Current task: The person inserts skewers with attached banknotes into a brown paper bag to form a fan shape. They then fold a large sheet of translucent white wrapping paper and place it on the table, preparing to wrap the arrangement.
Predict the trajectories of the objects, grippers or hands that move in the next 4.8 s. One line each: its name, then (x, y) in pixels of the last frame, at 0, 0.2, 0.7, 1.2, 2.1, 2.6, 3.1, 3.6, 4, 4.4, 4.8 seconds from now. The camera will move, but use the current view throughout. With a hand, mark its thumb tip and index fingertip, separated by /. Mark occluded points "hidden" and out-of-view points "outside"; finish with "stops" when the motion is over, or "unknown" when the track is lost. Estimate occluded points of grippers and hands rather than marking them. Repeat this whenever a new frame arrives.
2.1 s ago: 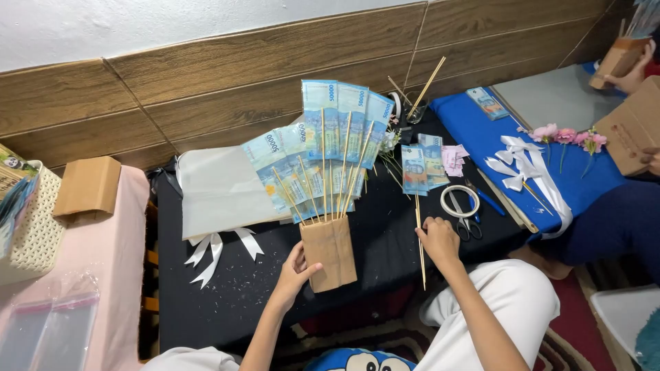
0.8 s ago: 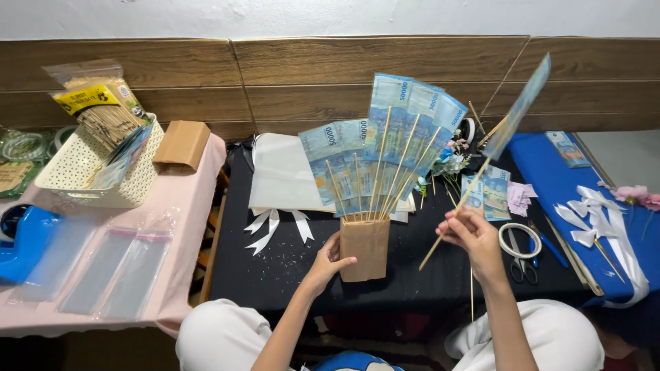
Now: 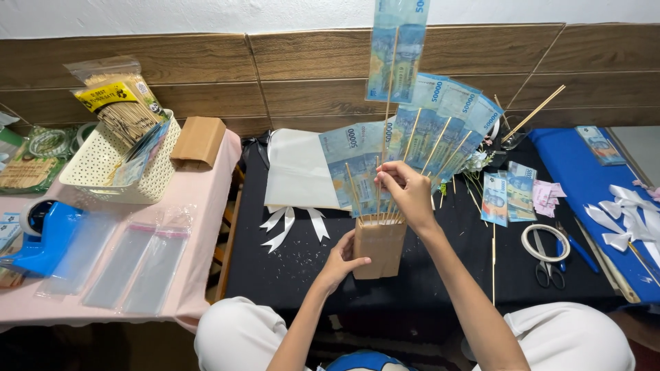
skewer with blue banknote: (390, 88) (379, 99) (381, 103) (373, 106) (372, 119) (371, 126) (374, 136) (379, 141) (383, 143) (379, 143) (376, 143)
right hand: (381, 174)/(378, 171) (377, 180)/(373, 176) (378, 185)/(372, 180) (374, 184)/(370, 180) (374, 197)/(369, 196) (375, 204)/(370, 203) (375, 211)/(372, 210) (376, 212)/(375, 210) (377, 202)/(378, 203) stops

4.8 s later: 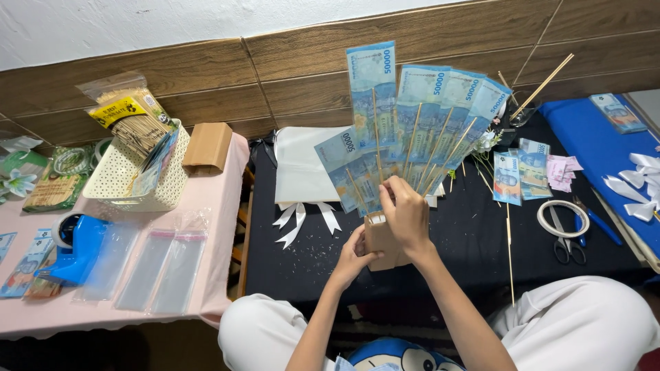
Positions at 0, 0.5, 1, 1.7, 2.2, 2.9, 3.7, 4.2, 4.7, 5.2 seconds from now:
brown paper bouquet base with banknote fan: (386, 244) (384, 244) (385, 244) (383, 243) (383, 244) (383, 243) (390, 238) (397, 237) (399, 236) (392, 234)
skewer with blue banknote: (376, 134) (367, 144) (378, 149) (378, 149) (379, 150) (379, 150) (380, 142) (376, 134) (380, 132) (369, 132)
skewer with blue banknote: (507, 197) (507, 197) (507, 197) (507, 197) (507, 197) (507, 197) (507, 197) (508, 194) (504, 194) (548, 167)
right hand: (380, 188)/(383, 192) (377, 194)/(379, 199) (382, 198)/(383, 203) (381, 198)/(383, 203) (382, 200)/(383, 203) (381, 199)/(382, 202) (440, 197)/(435, 190) (507, 217)/(504, 213) (508, 249)/(512, 252) (529, 234)/(525, 233)

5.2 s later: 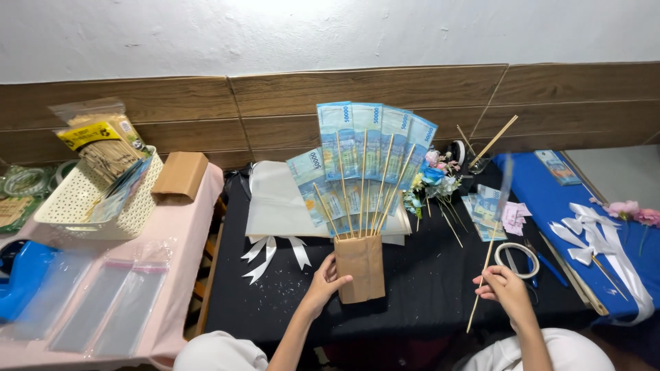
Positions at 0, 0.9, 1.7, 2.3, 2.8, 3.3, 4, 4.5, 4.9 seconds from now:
brown paper bouquet base with banknote fan: (360, 269) (352, 270) (352, 272) (350, 274) (349, 274) (348, 274) (347, 275) (345, 277) (352, 276)
skewer with blue banknote: (341, 170) (336, 175) (349, 176) (348, 177) (345, 177) (346, 178) (350, 175) (365, 180) (386, 184)
skewer with blue banknote: (499, 211) (386, 155) (302, 139) (301, 148) (307, 157) (308, 168) (316, 172) (332, 181) (346, 185)
right hand: (486, 273)/(483, 273) (376, 214)/(371, 208) (322, 209)/(318, 206) (323, 217)/(319, 215) (328, 225)/(323, 224) (330, 232)/(326, 231) (335, 237)/(333, 238) (334, 241)/(340, 239) (339, 221)/(349, 221)

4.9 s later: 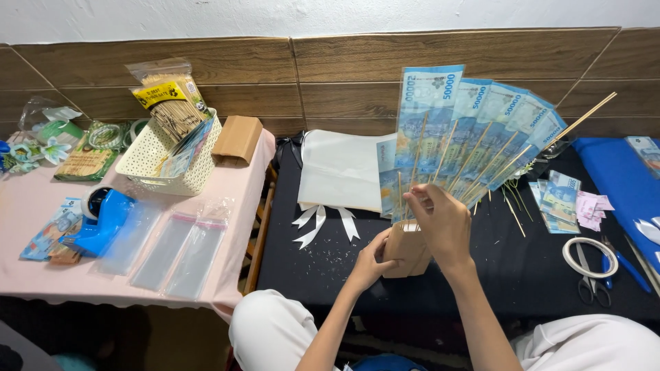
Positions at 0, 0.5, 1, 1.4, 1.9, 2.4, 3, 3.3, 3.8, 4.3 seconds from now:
brown paper bouquet base with banknote fan: (406, 250) (404, 252) (401, 252) (402, 251) (402, 251) (403, 250) (401, 233) (414, 235) (426, 261) (421, 260)
skewer with blue banknote: (454, 159) (438, 160) (428, 160) (428, 158) (429, 156) (426, 156) (386, 134) (408, 113) (441, 151) (430, 164)
skewer with blue banknote: (419, 156) (407, 162) (392, 165) (394, 166) (396, 167) (398, 166) (366, 141) (429, 119) (462, 157) (451, 167)
left hand: (408, 265)/(396, 228) (407, 265)/(395, 229) (406, 265)/(394, 228) (406, 265)/(394, 228) (408, 264)/(394, 226) (407, 263)/(393, 226) (404, 249)/(379, 220) (416, 258)/(417, 231) (422, 274)/(403, 238) (415, 270)/(396, 244)
right hand: (404, 194)/(414, 194) (403, 190)/(407, 197) (394, 195)/(397, 201) (395, 197)/(397, 202) (393, 198)/(397, 200) (400, 199)/(401, 188) (409, 237)/(411, 220) (420, 238)/(423, 218) (450, 254)/(432, 250) (443, 250)/(427, 247)

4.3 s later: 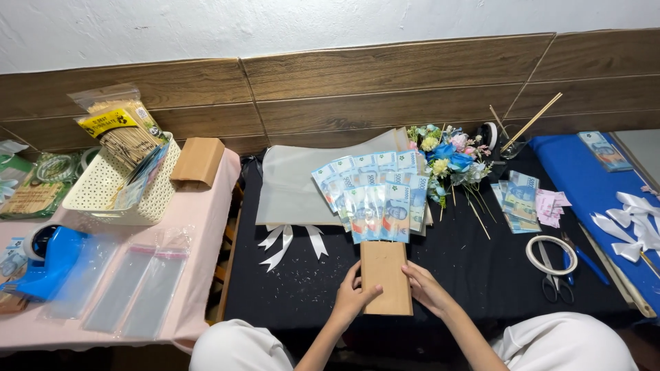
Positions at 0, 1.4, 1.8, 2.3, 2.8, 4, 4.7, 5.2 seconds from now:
brown paper bouquet base with banknote fan: (386, 277) (367, 280) (369, 280) (370, 273) (370, 275) (368, 276) stops
skewer with blue banknote: (387, 179) (362, 186) (363, 186) (366, 168) (372, 163) (381, 156) (387, 156) (384, 166)
skewer with blue banknote: (406, 180) (380, 185) (380, 185) (386, 171) (392, 167) (402, 162) (411, 157) (409, 167)
left hand: (379, 289)/(361, 262) (352, 269)/(337, 258) (356, 273)/(343, 255) (361, 266)/(344, 244) (363, 266)/(345, 243) (363, 270)/(344, 242) (366, 271)/(347, 243) (365, 270)/(347, 248)
right hand: (404, 266)/(391, 262) (386, 268)/(387, 259) (383, 268)/(385, 255) (383, 261)/(388, 245) (384, 263)/(390, 244) (383, 268)/(389, 242) (394, 251)/(395, 227) (392, 253)/(392, 232)

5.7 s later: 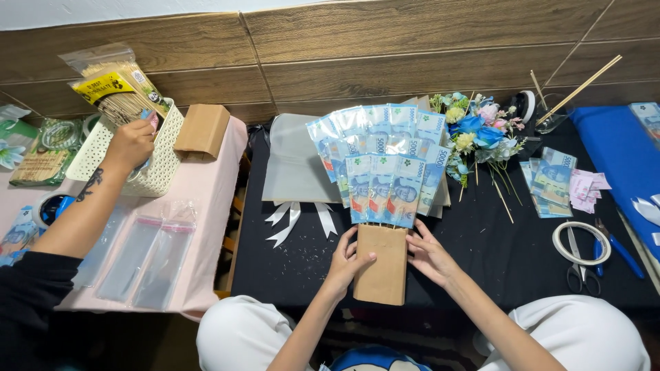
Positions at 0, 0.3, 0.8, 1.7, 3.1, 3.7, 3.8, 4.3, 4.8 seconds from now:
brown paper bouquet base with banknote fan: (381, 264) (380, 264) (381, 261) (377, 253) (352, 250) (344, 241) (343, 240) (338, 236) (335, 236)
skewer with blue banknote: (400, 140) (397, 145) (377, 162) (375, 155) (350, 138) (317, 125) (314, 124) (315, 126) (320, 124)
skewer with blue banknote: (426, 147) (420, 153) (397, 161) (396, 156) (374, 143) (343, 127) stops
translucent white wrapping paper sheets: (313, 166) (313, 166) (313, 166) (313, 166) (405, 164) (391, 162) (388, 164) (385, 163) (386, 158)
left hand: (376, 256)/(356, 229) (375, 256)/(356, 231) (369, 245)/(355, 236) (363, 240)/(351, 232) (339, 240)/(325, 226) (332, 236)/(323, 222) (329, 234)/(321, 221) (325, 230)/(318, 217) (324, 229)/(316, 215)
right hand: (405, 238)/(406, 216) (404, 238)/(404, 220) (394, 242)/(398, 232) (399, 239)/(398, 226) (431, 197)/(445, 197) (428, 190)/(453, 179) (436, 187)/(452, 179) (397, 206)/(391, 208) (407, 186)/(402, 191)

